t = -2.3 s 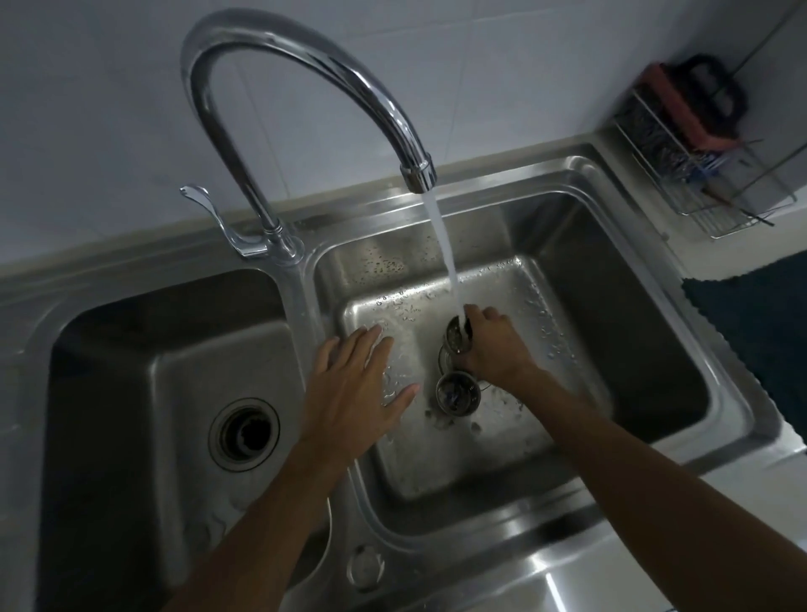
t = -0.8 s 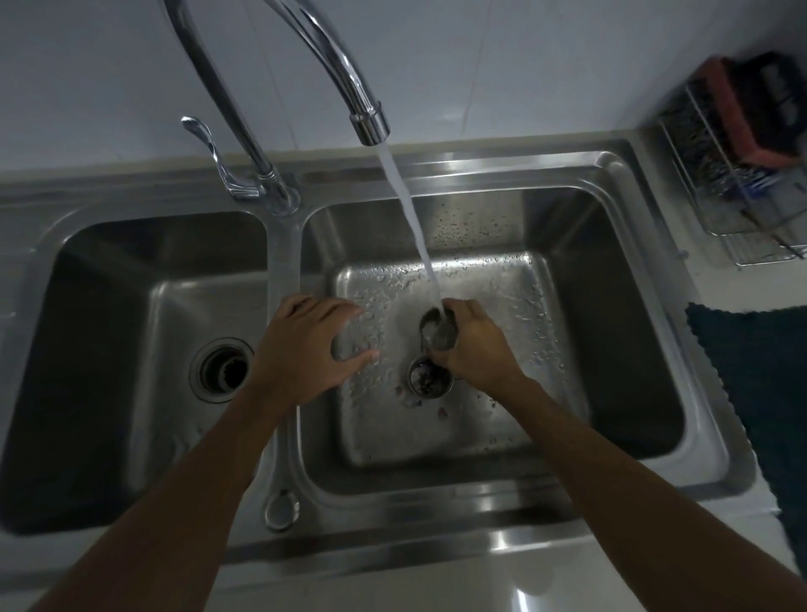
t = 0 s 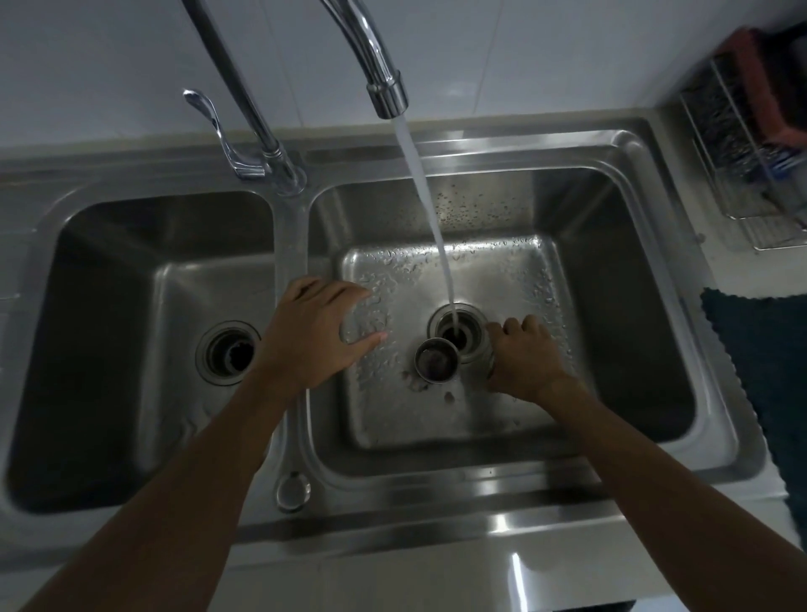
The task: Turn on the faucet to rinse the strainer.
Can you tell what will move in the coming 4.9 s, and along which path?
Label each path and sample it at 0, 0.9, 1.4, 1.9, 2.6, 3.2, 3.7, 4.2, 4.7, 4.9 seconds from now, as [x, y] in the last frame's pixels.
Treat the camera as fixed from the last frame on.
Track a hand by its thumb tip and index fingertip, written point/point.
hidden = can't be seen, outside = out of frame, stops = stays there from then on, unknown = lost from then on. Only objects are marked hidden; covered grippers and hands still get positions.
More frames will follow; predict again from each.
metal sink strainer cup: [436, 360] [430, 361] [453, 321] [458, 323] [458, 316] [437, 358] [460, 343] [438, 327] stops
right hand: [486, 377]/[497, 333] [424, 395]/[430, 337] [443, 332]/[465, 302] [453, 302]/[456, 316] [442, 334]/[462, 292] [428, 390]/[440, 324] [455, 360]/[468, 315] [435, 350]/[450, 305] [446, 312]/[440, 323] [451, 316]/[417, 334]

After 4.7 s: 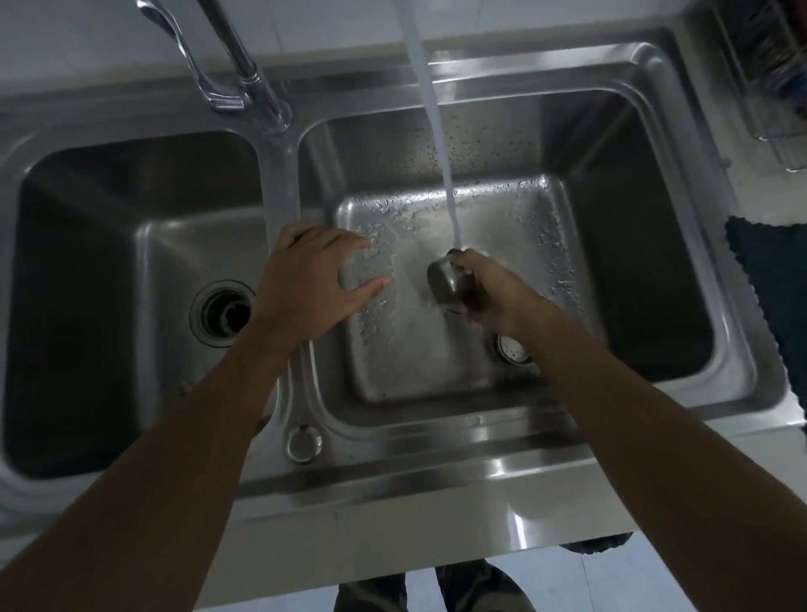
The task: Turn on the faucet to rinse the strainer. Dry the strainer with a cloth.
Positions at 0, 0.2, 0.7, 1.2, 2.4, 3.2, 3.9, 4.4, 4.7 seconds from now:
metal sink strainer cup: [449, 280] [448, 275] [407, 318] [415, 326] [422, 326] stops
dark teal cloth: [777, 288] [777, 288] [777, 288] [777, 288] [777, 288] [777, 288] [777, 288] [739, 325] [717, 307]
chrome faucet lever handle: [184, 53] [184, 53] [184, 53] [184, 53] [193, 57] [187, 56] [189, 62] [191, 66] [192, 68]
left hand: [386, 278]/[363, 241] [386, 279]/[363, 241] [385, 278]/[363, 243] [386, 279]/[366, 244] [142, 14]/[179, 33] [201, 42]/[175, 20] outside/[806, 243] outside [646, 304]/[640, 274]
right hand: [451, 258]/[444, 271] [456, 262]/[420, 283] [408, 346]/[423, 294] [410, 363]/[425, 307] [271, 118]/[256, 86] [280, 118]/[254, 96] outside outside outside

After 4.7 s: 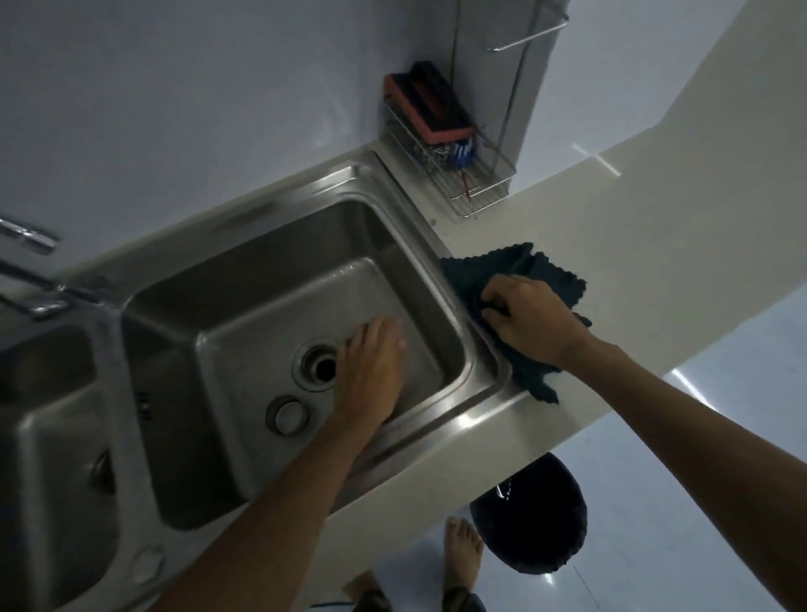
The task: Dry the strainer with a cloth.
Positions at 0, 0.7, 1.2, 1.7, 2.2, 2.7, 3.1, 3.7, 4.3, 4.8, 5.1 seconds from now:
metal sink strainer cup: [352, 387] [319, 366] [207, 348] [199, 337] [242, 318] [303, 313] [351, 372] [342, 383] stops
metal sink strainer cup: [288, 415] [288, 415] [288, 415] [288, 415] [288, 415] [288, 415] [288, 415] [297, 416] [220, 350] [208, 355] [201, 359]
dark teal cloth: [520, 309] [307, 317] [190, 309] [203, 356] [253, 300] [321, 342] [357, 292] [328, 291] [217, 360] [173, 344] [185, 347]
left hand: [400, 341]/[395, 320] [323, 349]/[335, 359] [200, 305]/[246, 307] [202, 305]/[214, 318] [290, 347]/[223, 269] [315, 324]/[298, 278] [366, 395]/[348, 350] [318, 421]/[302, 378] [197, 331]/[247, 338] [171, 340]/[202, 339] [185, 335]/[202, 326]
right hand: [489, 313]/[489, 308] [305, 289]/[310, 287] [191, 313]/[214, 281] [223, 336]/[219, 308] [263, 313]/[252, 312] [308, 305]/[290, 319] [355, 267]/[348, 284] [342, 258]/[335, 264] [224, 338]/[221, 339] [180, 385]/[165, 348] [187, 371]/[177, 338]

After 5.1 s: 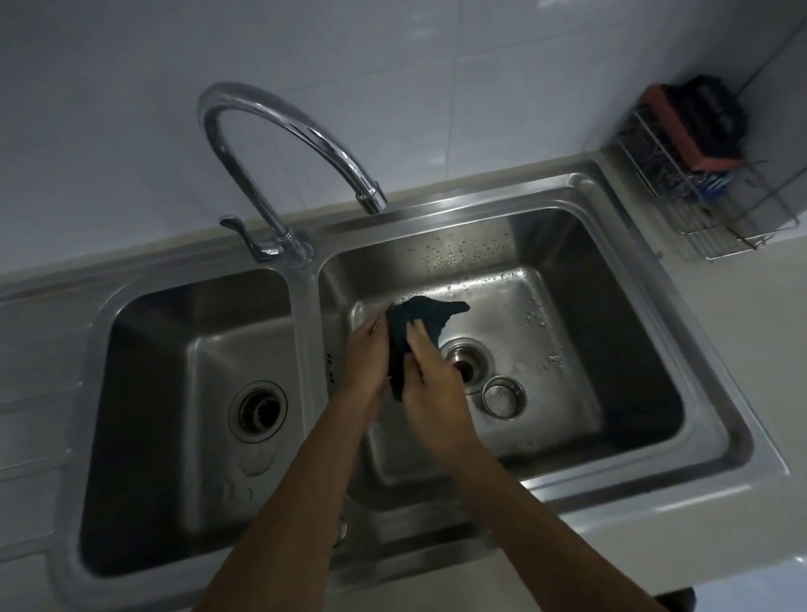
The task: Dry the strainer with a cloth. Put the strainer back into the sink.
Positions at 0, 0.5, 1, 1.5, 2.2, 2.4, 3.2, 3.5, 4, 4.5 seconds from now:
metal sink strainer cup: [502, 399] [502, 399] [502, 399] [502, 399] [502, 399] [502, 399] [502, 399] [502, 399] [481, 379] [460, 367]
metal sink strainer cup: [399, 339] [393, 343] [392, 370] [419, 412] [405, 415] [405, 415] [405, 415] [405, 415] [405, 415] hidden
dark teal cloth: [416, 328] [428, 327] [436, 366] [487, 362] [676, 309] outside [795, 377] [795, 377] [795, 377] hidden
left hand: [398, 312]/[405, 306] [414, 374]/[390, 287] [422, 395]/[386, 326] [436, 434]/[409, 391] [665, 351]/[632, 291] outside/[770, 303] [651, 390]/[591, 321] [525, 423]/[477, 364] [499, 417]/[453, 367] [470, 409]/[429, 369]
right hand: [410, 353]/[403, 316] [409, 359]/[398, 351] [465, 333]/[445, 322] [522, 339]/[499, 328] [800, 288]/[780, 273] outside [643, 348]/[646, 317] [525, 403]/[519, 365] [486, 402]/[482, 357] [465, 390]/[463, 346]

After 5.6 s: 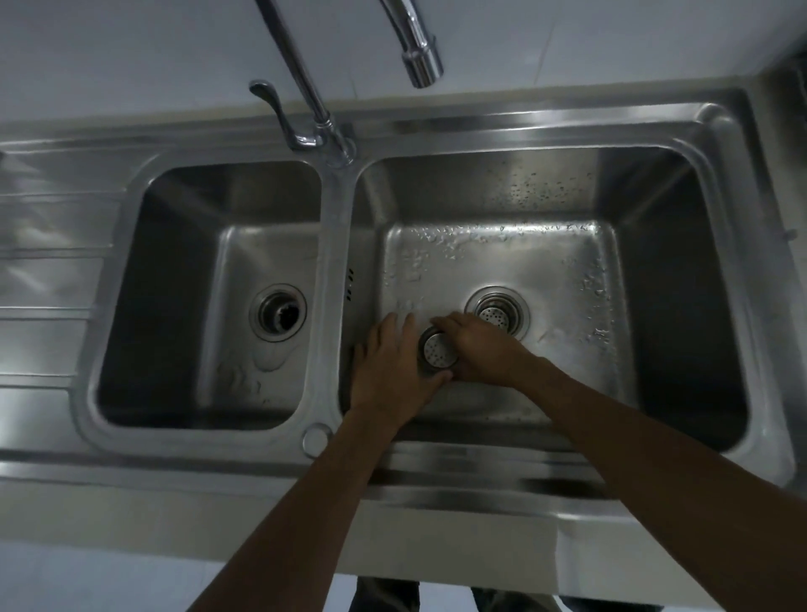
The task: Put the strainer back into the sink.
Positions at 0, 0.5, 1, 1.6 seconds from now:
metal sink strainer cup: [438, 348] [425, 265] [249, 292] [284, 314]
left hand: [451, 368]/[409, 307] [414, 326]/[354, 260] [238, 352]/[194, 312] [235, 328]/[198, 298]
right hand: [442, 376]/[437, 318] [410, 319]/[411, 236] [223, 329]/[232, 274] [271, 334]/[268, 288]

